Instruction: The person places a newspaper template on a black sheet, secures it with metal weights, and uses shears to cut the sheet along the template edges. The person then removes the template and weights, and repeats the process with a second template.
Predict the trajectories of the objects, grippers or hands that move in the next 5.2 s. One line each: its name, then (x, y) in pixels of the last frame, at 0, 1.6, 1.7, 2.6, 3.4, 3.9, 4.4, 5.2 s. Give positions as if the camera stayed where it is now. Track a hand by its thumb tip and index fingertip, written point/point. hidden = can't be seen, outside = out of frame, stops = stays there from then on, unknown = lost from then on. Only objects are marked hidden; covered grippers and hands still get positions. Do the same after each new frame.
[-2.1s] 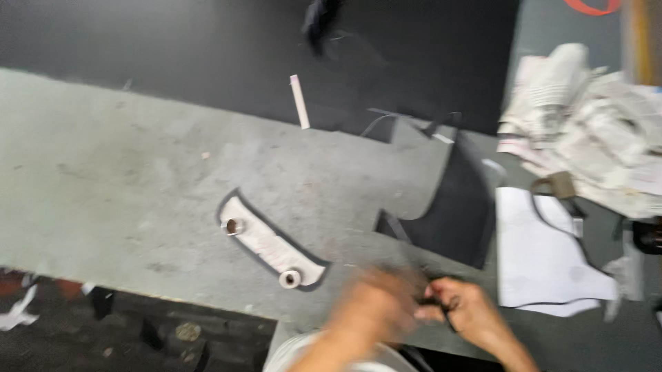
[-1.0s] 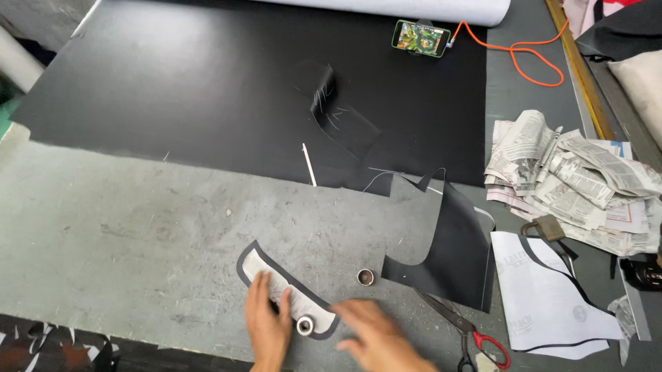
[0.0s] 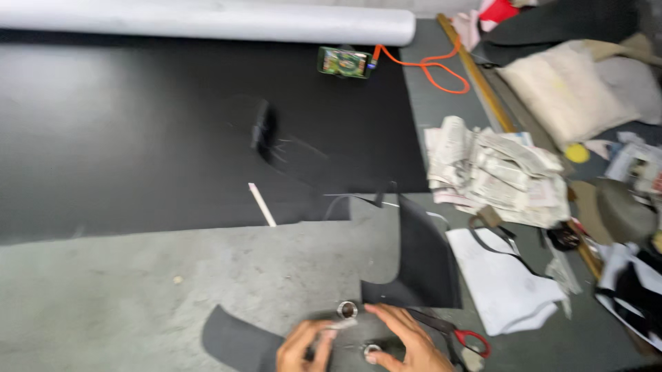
metal socket weight: (372, 352) hidden hidden (356, 363) (356, 363) (356, 363) (356, 363) (217, 365)
long curved newspaper template: (337, 325) outside outside hidden hidden hidden hidden hidden
curved black strip with white backing: (248, 346) hidden hidden outside outside outside (202, 371) (191, 357)
left hand: (329, 330)/(328, 321) (417, 284)/(410, 271) (415, 286)/(407, 273) outside (205, 350)/(204, 346) (192, 367)/(198, 345) (205, 364)/(197, 347) (212, 361)/(206, 347)
right hand: (374, 356)/(371, 310) outside outside (521, 213)/(513, 206) outside outside/(239, 370) outside/(274, 352) outside/(202, 354)

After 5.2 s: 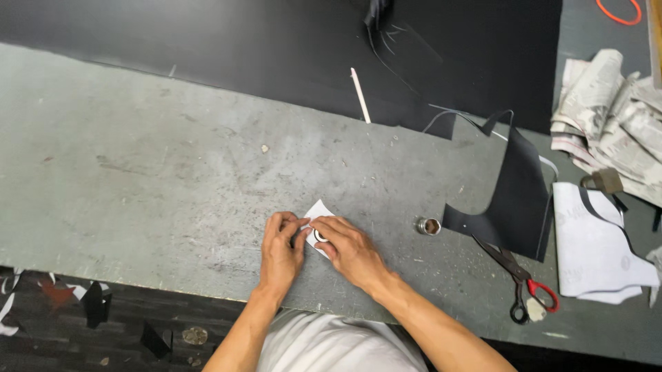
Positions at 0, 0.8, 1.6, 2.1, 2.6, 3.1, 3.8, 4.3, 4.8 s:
red and black handled shears: (520, 279) (520, 279) (513, 303) (446, 330) (385, 299) (384, 301) (387, 302) (396, 298) (408, 293)
curved black strip with white backing: (319, 219) (323, 235) (326, 231) (328, 233) (325, 231) (326, 229) (325, 230) stops
left hand: (309, 231)/(307, 219) (341, 270)/(354, 244) (343, 270)/(356, 244) (345, 272)/(358, 247) (339, 274)/(354, 242) (339, 271)/(355, 241) (342, 268)/(356, 241) (342, 268)/(356, 243) (340, 271)/(349, 262)
right hand: (316, 246)/(309, 222) (504, 318)/(516, 295) (504, 341)/(531, 307) (433, 371)/(438, 341) (372, 328)/(387, 328) (379, 340)/(383, 336) (376, 339)/(388, 331) (393, 322)/(395, 319) (426, 322)/(422, 293)

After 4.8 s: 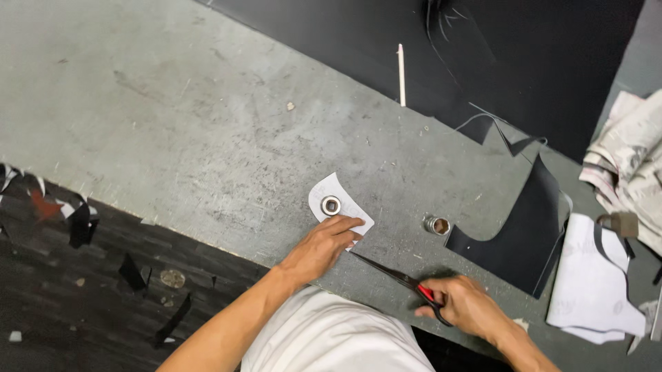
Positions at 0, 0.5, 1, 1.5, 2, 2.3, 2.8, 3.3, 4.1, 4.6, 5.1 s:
red and black handled shears: (412, 284) (408, 275) (411, 279) (412, 263) (413, 258) (424, 289) (521, 353) (585, 358) outside stops
metal socket weight: (437, 225) (437, 225) (437, 225) (437, 225) (437, 225) (437, 225) (437, 225) (446, 230) (608, 352) outside outside
metal socket weight: (331, 206) (331, 206) (331, 206) (331, 206) (331, 206) (331, 206) (377, 232) (448, 259) (614, 369) outside outside
irregular black sheet offcut: (530, 238) (530, 238) (530, 238) (530, 238) (530, 238) (530, 238) (530, 238) (530, 238) (530, 238) (540, 257) (541, 203)
left hand: (347, 246)/(358, 240) (346, 246)/(359, 238) (344, 244)/(358, 238) (341, 246)/(357, 237) (339, 245)/(360, 235) (344, 250)/(363, 232) (380, 243)/(392, 224) (466, 261)/(477, 224) (620, 357)/(606, 327) (525, 308)/(532, 290) (513, 206)/(504, 202)
right hand: (417, 317)/(420, 288) (416, 307)/(430, 289) (428, 310)/(423, 301) (431, 296)/(428, 281) (431, 293)/(442, 269) (437, 330)/(433, 296) (499, 367)/(501, 368) (563, 360)/(595, 371) (601, 364)/(624, 329) outside outside

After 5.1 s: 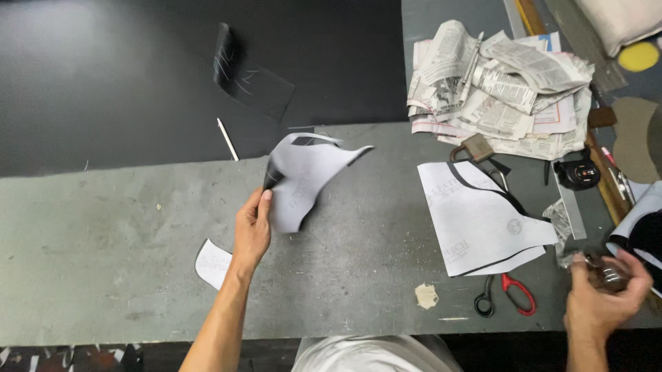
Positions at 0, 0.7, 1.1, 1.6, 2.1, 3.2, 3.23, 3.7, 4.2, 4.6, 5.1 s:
metal socket weight: (608, 274) (570, 269) (567, 264) (563, 257) stops
metal socket weight: (581, 263) (563, 261) (569, 269) (577, 280) stops
curved black strip with white backing: (213, 265) (225, 262) (209, 255) (287, 267) (272, 281) (288, 253) (290, 252) (373, 227) (447, 192) (431, 188) (431, 188)
irregular black sheet offcut: (303, 178) (207, 253) (207, 253) (207, 253) (207, 253) (207, 253) (207, 253) (263, 254) (273, 248) (256, 260) (256, 252)
horn-shaped newspaper template: (559, 219) (559, 219) (559, 219) (559, 219) (559, 219) (559, 219) (559, 219) (559, 219) (559, 219) (562, 203) (559, 199)
left hand: (272, 194)/(280, 191) (230, 284)/(193, 264) (179, 280)/(178, 260) (262, 251)/(260, 234) (244, 279)/(252, 270) (248, 271)/(238, 253) (250, 271)/(242, 252) (280, 260)/(282, 250) (265, 280)/(226, 250) (216, 283)/(184, 270) (206, 287)/(178, 275)
right hand: (577, 262)/(616, 259) (554, 255)/(603, 257) (544, 266)/(571, 264) (294, 222)/(295, 205) (253, 275)/(250, 253) (302, 237)/(302, 209) (304, 238)/(304, 212) (429, 220)/(430, 203) (573, 213)/(573, 206) (549, 199)/(568, 199) (550, 205)/(560, 205)

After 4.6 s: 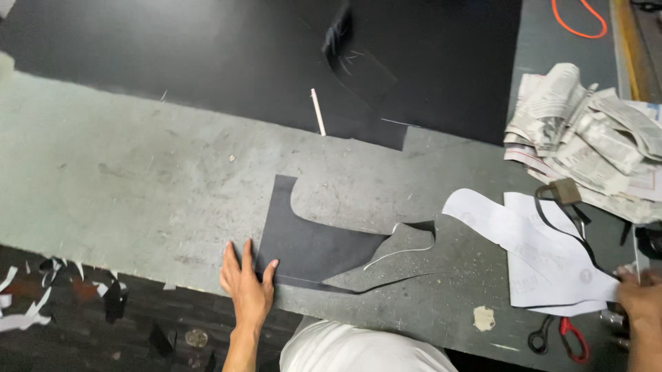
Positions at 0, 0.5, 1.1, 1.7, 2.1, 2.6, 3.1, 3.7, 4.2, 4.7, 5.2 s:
irregular black sheet offcut: (310, 248) (301, 239) (301, 239) (301, 239) (301, 239) (301, 239) (301, 239) (301, 239) (301, 239) (310, 256) (286, 263)
horn-shaped newspaper template: (627, 275) (625, 271) (649, 281) (394, 256) (307, 258) (260, 224) (274, 232) (273, 256) (269, 247) (278, 251) (278, 236)
left hand: (275, 262)/(247, 240) (267, 264)/(241, 243) (267, 268)/(243, 247) (324, 270)/(302, 233) (307, 263)/(302, 229) (256, 237)/(251, 230) (263, 246)/(258, 224) (256, 251)/(259, 234) (261, 247)/(258, 228) (281, 260)/(280, 231) (274, 234)/(312, 184)
right hand: (610, 267)/(628, 272) (610, 273)/(620, 276) outside (396, 247)/(391, 224) (317, 254)/(312, 228) (276, 222)/(274, 205) (295, 247)/(293, 244) (292, 258)/(295, 262) (291, 252)/(306, 221) (272, 227)/(271, 206) (315, 253)/(322, 234)

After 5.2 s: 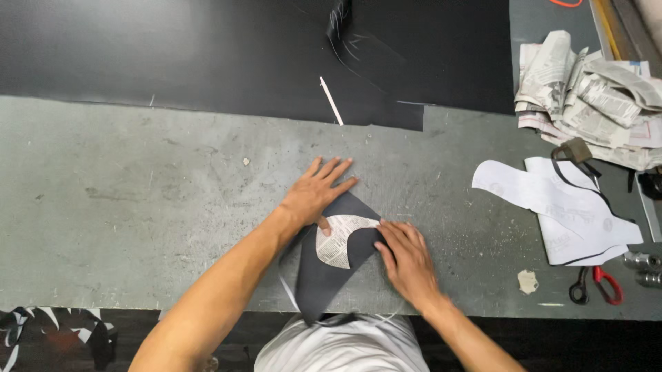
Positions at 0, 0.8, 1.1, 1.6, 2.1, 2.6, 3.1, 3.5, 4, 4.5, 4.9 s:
irregular black sheet offcut: (331, 263) (336, 232) (322, 244) (319, 236) (319, 236) (319, 236) (319, 236) (319, 236) (318, 229) (326, 236) (324, 231)
horn-shaped newspaper template: (337, 237) (338, 251) (333, 253) (332, 246) (339, 247) (345, 244) (346, 242) (345, 239) (347, 234) (359, 240) (363, 231)
left hand: (323, 236)/(357, 177) (341, 276)/(346, 236) (324, 278)/(326, 238) (335, 274)/(298, 225) (328, 269)/(308, 231) (319, 262)/(324, 238) (320, 262)/(324, 240) (315, 260)/(317, 237) (313, 247)/(321, 226) (256, 254)/(260, 230) (385, 290)/(394, 255)
right hand: (379, 247)/(381, 227) (384, 277)/(382, 262) (374, 259)/(374, 247) (323, 257)/(324, 239) (355, 242)/(351, 231) (358, 249)/(356, 231) (368, 264)/(363, 241) (368, 259)/(362, 237) (369, 258)/(364, 230) (370, 256)/(366, 232) (375, 262)/(366, 249)

